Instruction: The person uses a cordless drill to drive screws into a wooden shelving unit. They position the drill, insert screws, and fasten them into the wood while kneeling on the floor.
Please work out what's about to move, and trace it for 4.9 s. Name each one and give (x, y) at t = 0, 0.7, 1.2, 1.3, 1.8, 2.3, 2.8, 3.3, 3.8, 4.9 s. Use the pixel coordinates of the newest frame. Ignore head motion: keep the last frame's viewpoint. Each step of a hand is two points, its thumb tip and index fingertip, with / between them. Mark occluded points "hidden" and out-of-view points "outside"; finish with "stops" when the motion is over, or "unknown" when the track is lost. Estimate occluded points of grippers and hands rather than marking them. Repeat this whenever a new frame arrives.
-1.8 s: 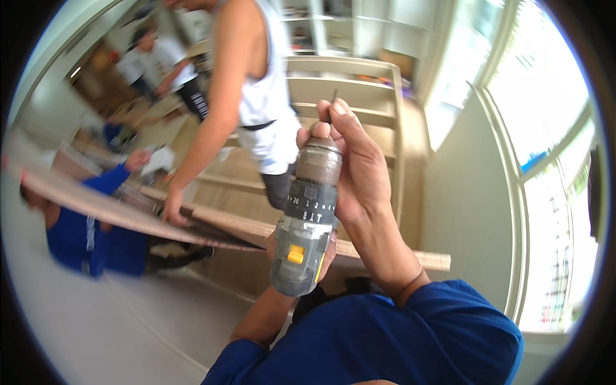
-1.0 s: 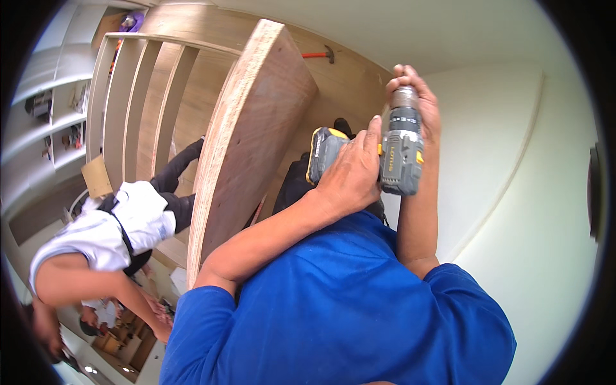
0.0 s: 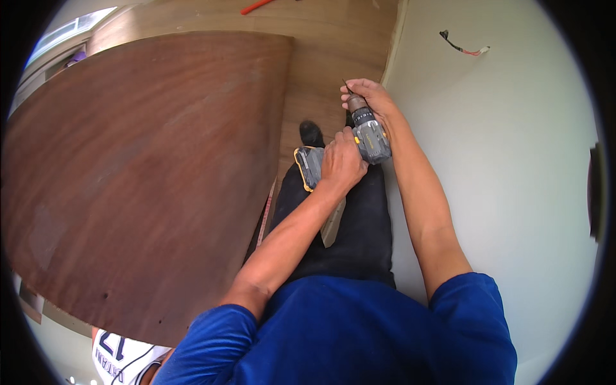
grey and yellow cordless drill: (370, 137) (361, 120) (343, 119) (336, 118) (346, 88) (345, 94) (339, 90) (344, 91) (354, 96) (347, 93)
small dark screw: (346, 86) (325, 61) (294, 74) (288, 71) (309, 41) (299, 50) (290, 52) (301, 49) (314, 55) (302, 49)
left hand: (362, 157)/(350, 132) (372, 139)/(351, 120) (374, 127)/(347, 115) (373, 125)/(346, 115) (375, 117)/(350, 106) (362, 114)/(342, 109) (359, 112)/(341, 108) (360, 113)/(342, 107) stops
right hand: (351, 82)/(347, 81) (328, 86)/(324, 65) (298, 91)/(298, 80) (292, 87)/(293, 79) (313, 51)/(307, 50) (310, 62)/(304, 56) (305, 62)/(298, 57) (311, 56)/(310, 59) (317, 56)/(315, 60) (309, 56)/(310, 65)

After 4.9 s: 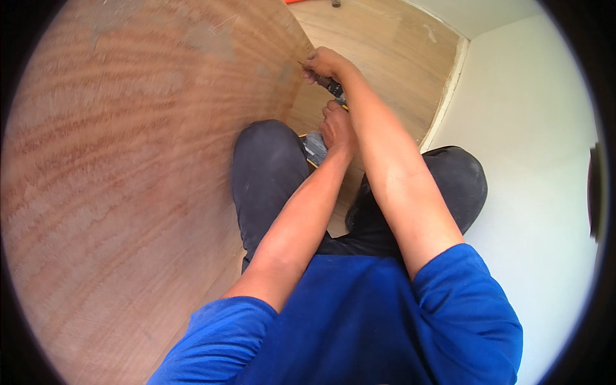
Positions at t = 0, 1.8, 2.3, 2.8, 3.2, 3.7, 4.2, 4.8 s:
grey and yellow cordless drill: (337, 93) (336, 92) (355, 102) (361, 102) (340, 83) stops
left hand: (354, 114)/(336, 108) (354, 113)/(334, 105) (360, 119)/(336, 107) (362, 115)/(342, 99) (356, 107)/(329, 87) stops
right hand: (303, 64)/(305, 72) (343, 70)/(356, 86) (350, 77)/(359, 78) (299, 65)/(303, 62) (302, 61)/(302, 65) (302, 57)/(300, 62) (303, 60)/(306, 63) (302, 60)/(306, 64)

